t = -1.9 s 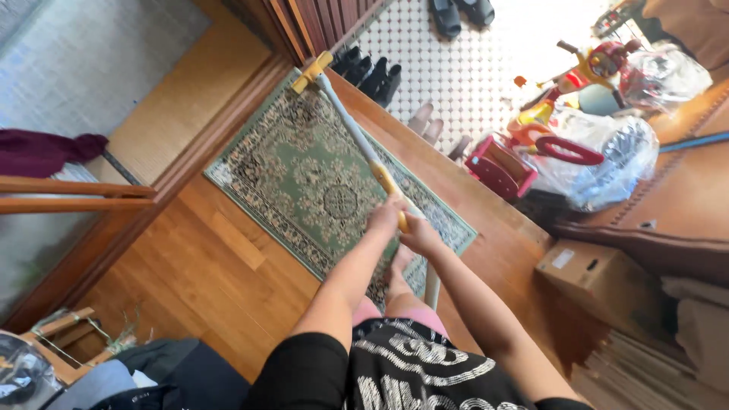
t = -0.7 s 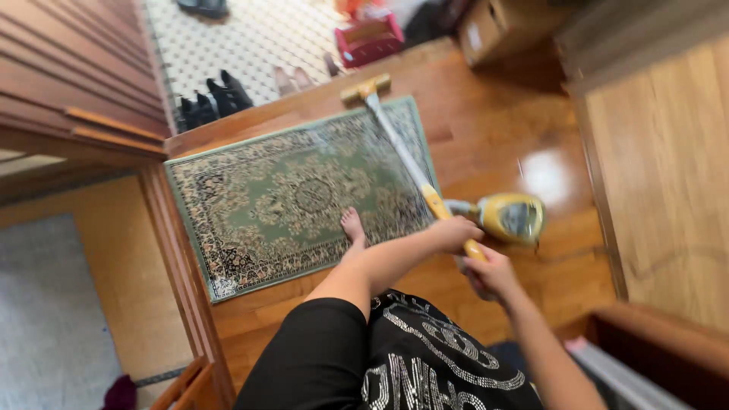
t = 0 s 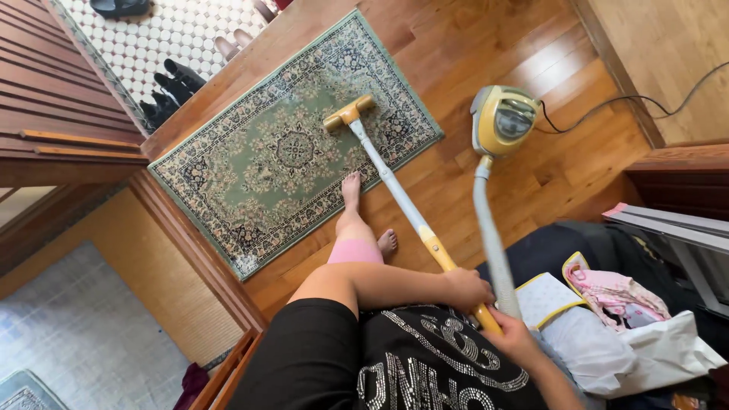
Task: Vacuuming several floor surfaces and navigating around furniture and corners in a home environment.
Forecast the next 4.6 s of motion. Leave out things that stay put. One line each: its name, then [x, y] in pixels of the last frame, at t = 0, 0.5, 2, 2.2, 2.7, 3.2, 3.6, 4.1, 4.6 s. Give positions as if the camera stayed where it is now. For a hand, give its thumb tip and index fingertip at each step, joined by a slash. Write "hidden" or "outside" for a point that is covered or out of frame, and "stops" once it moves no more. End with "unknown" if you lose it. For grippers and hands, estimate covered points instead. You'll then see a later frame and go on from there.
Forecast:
yellow and grey vacuum wand with floor head: [404, 203] [371, 142] [434, 143] [427, 90] [408, 12] outside [316, 55] [233, 102] [265, 153]
yellow canister vacuum body: [505, 120] [505, 120] [505, 120] [485, 169] [489, 144] [477, 133] hidden hidden hidden
left hand: [468, 315]/[482, 308] [419, 233]/[424, 229] [443, 244]/[451, 239] [433, 193]/[445, 181] [449, 113]/[455, 105] [479, 60]/[484, 44] [424, 60]/[423, 48] [330, 71]/[326, 69] [338, 95]/[339, 94]
right hand: [481, 332]/[480, 303] [421, 252]/[422, 231] [446, 253]/[444, 245] [430, 198]/[433, 189] [446, 118]/[446, 114] [492, 67]/[481, 60] [445, 60]/[434, 58] [355, 74]/[335, 73] [365, 92]/[339, 97]

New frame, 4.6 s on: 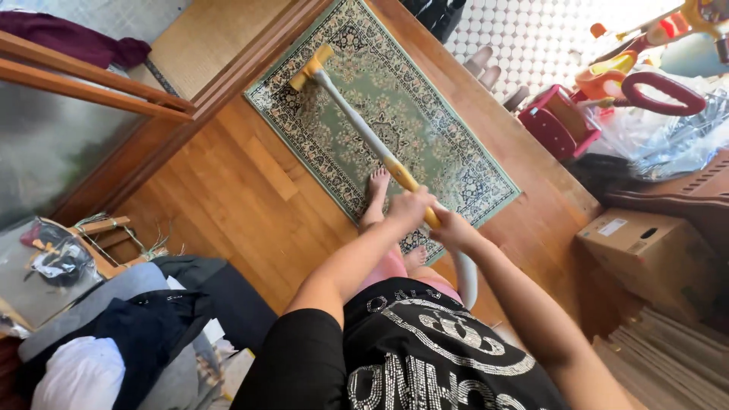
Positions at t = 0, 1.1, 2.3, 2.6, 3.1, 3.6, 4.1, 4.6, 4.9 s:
yellow and grey vacuum wand with floor head: [367, 138] [360, 198] [352, 256] [355, 264] [394, 310] [406, 361] outside [416, 378] [406, 360]
left hand: [428, 206]/[430, 206] [410, 279]/[414, 275] [380, 357]/[383, 356] [376, 341]/[381, 339] outside outside outside outside outside
right hand: [430, 235]/[426, 208] [413, 313]/[405, 285] [373, 384]/[379, 362] [375, 365]/[378, 348] outside outside outside outside outside

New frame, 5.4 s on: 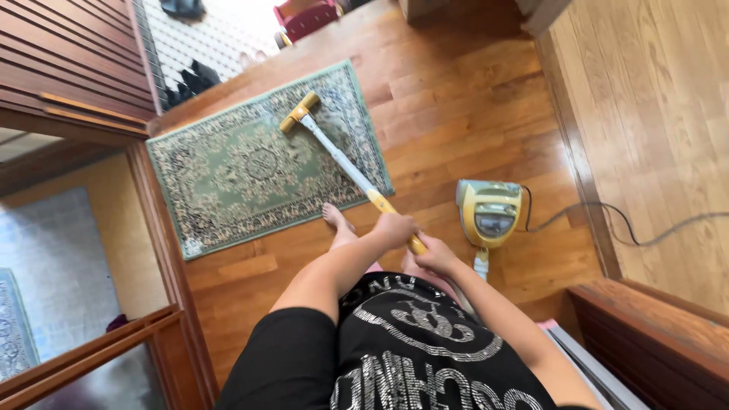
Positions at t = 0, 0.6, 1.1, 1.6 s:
yellow and grey vacuum wand with floor head: [352, 172] [282, 103] [228, 32] [237, 14]
left hand: [407, 238]/[412, 234] [330, 216]/[326, 209] [256, 155]/[256, 152] [213, 151]/[210, 149]
right hand: [416, 258]/[410, 245] [336, 157]/[329, 143] [262, 69]/[259, 61] [255, 43]/[256, 39]

